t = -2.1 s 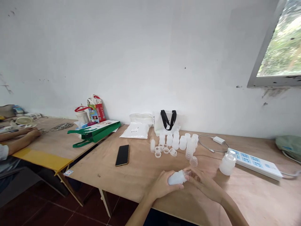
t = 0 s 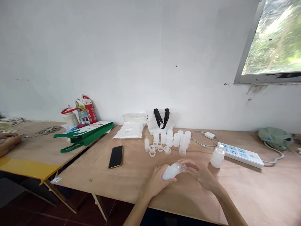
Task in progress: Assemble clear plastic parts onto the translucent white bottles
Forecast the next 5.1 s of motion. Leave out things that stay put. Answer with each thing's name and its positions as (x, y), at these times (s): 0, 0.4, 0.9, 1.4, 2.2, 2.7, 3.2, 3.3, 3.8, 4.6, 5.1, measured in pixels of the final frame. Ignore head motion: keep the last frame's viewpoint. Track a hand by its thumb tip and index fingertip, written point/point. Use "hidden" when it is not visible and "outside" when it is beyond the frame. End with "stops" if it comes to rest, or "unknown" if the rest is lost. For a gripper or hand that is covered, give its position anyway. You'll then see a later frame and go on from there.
translucent white baby bottle: (171, 171) (172, 174) (179, 175) (180, 168) (200, 156) (202, 154) (204, 156) (204, 157) (206, 154) (206, 154) (209, 149)
clear plastic dome cap: (182, 168) (182, 171) (175, 165) (179, 158) (218, 153) (208, 148) (205, 149) (206, 149) (207, 146) (207, 146) (211, 142)
left hand: (177, 179)/(174, 170) (180, 184)/(175, 173) (178, 182)/(176, 174) (178, 186)/(175, 169) (178, 185)/(175, 170) stops
right hand: (184, 170)/(179, 165) (181, 173)/(179, 169) (175, 168)/(172, 157) (177, 165)/(176, 158) (194, 158)/(196, 161) (198, 157)/(204, 160) (201, 159)/(206, 165) (202, 161)/(207, 168) (189, 169)/(187, 170) (191, 156)/(186, 154) (193, 153)/(190, 151)

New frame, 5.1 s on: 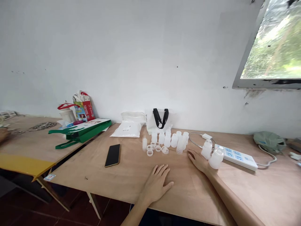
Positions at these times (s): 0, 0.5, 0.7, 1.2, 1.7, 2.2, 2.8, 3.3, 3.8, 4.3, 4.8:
translucent white baby bottle: (206, 150) (208, 151) (210, 151) (214, 151) (217, 151) stops
clear plastic dome cap: (208, 144) (210, 144) (213, 144) (217, 144) (220, 145) stops
capped translucent white baby bottle: (216, 158) (216, 158) (217, 158) (220, 160) (224, 160) stops
translucent plastic screw ring: (165, 150) (165, 150) (165, 150) (165, 150) (165, 150) (165, 150) (165, 150) (163, 156) (160, 163) (160, 167) (160, 168)
left hand: (173, 183)/(171, 170) (173, 183)/(171, 170) (173, 183)/(171, 170) (174, 183)/(172, 170) (174, 184)/(172, 171) (174, 184)/(172, 170) (174, 184)/(172, 170) (171, 182)/(169, 167) (164, 173)/(158, 159) (160, 168)/(161, 164) (161, 170)/(161, 167)
right hand: (190, 154)/(187, 152) (189, 154)/(187, 150) (189, 153)/(187, 149) (191, 152)/(192, 147) (194, 153)/(194, 148) (189, 157)/(187, 159) (167, 155)/(162, 149) (164, 158)/(163, 158) (161, 166)/(159, 166) (169, 155)/(164, 151) (181, 142)/(187, 135)

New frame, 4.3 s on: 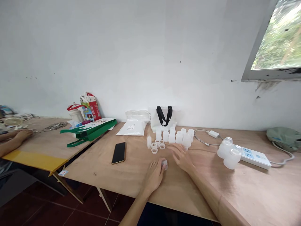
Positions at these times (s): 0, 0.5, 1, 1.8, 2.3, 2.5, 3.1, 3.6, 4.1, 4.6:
translucent plastic screw ring: (164, 164) (164, 165) (165, 165) (161, 163) (157, 161) (159, 162) (161, 163) (163, 166) (162, 168) (163, 168)
clear plastic dome cap: hidden (190, 134) (190, 133) (169, 152) (170, 163) (168, 161) (168, 161) (178, 164) (185, 167) (185, 167)
clear plastic dome cap: hidden hidden hidden hidden (168, 156) (167, 154) (167, 154) (177, 157) (184, 159) (184, 159)
left hand: (165, 165)/(166, 161) (166, 167)/(165, 164) (167, 169)/(166, 164) (163, 167)/(163, 163) (157, 164)/(158, 161) (162, 167)/(162, 165) (163, 165)/(163, 159) (167, 171)/(165, 157) (166, 171)/(167, 159) (166, 171)/(168, 159)
right hand: (173, 152)/(168, 149) (186, 139)/(192, 132) (186, 139)/(189, 133) (169, 155)/(167, 149) (168, 169)/(168, 161) (167, 168)/(167, 159) (168, 162)/(167, 150) (176, 164)/(175, 163) (193, 151)/(189, 148) (191, 129)/(188, 128)

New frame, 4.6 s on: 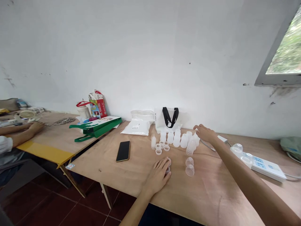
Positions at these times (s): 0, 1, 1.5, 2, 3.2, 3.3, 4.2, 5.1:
translucent white baby bottle: (196, 139) (197, 130) (181, 166) (181, 169) (181, 169) (180, 169) (185, 169) (185, 169)
translucent white baby bottle: hidden (194, 125) (179, 153) (176, 159) (178, 158) stops
left hand: (170, 173)/(172, 162) (170, 173)/(173, 162) (170, 174)/(172, 162) (170, 173)/(172, 162) (170, 174)/(171, 162) (169, 174)/(171, 162) (165, 171)/(171, 162) (156, 140)/(154, 137)
right hand: (198, 132)/(194, 131) (198, 126)/(199, 127) (182, 155)/(180, 156) (182, 158)/(179, 157) unknown

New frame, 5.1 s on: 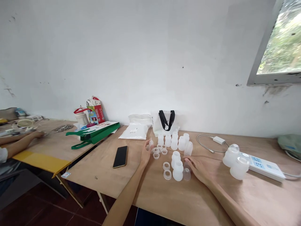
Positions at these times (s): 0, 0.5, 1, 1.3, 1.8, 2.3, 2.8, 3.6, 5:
clear silicone nipple: (150, 144) (150, 146) (160, 165) (162, 166) (159, 168) hidden hidden hidden (160, 177)
left hand: (153, 144)/(151, 141) (153, 148)/(149, 144) (163, 168)/(161, 166) (161, 165)/(160, 160) (161, 168)/(164, 167) (170, 177)/(177, 174) (170, 178)/(174, 173) (171, 178)/(174, 176) (165, 182)/(170, 173)

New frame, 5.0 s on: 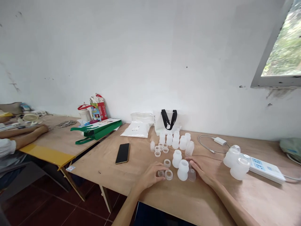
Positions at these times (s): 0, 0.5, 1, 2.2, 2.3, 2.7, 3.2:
left hand: (166, 178)/(170, 170) (167, 180)/(166, 161) (168, 178)/(171, 169) (167, 174)/(169, 167) (167, 174)/(169, 167) (166, 174)/(169, 169) (166, 173)/(169, 169)
right hand: (189, 161)/(184, 160) (184, 157)/(182, 158) (184, 166)/(181, 150) (178, 171)/(173, 158) (177, 172)/(171, 160) (179, 179)/(172, 168) (185, 186)/(179, 167)

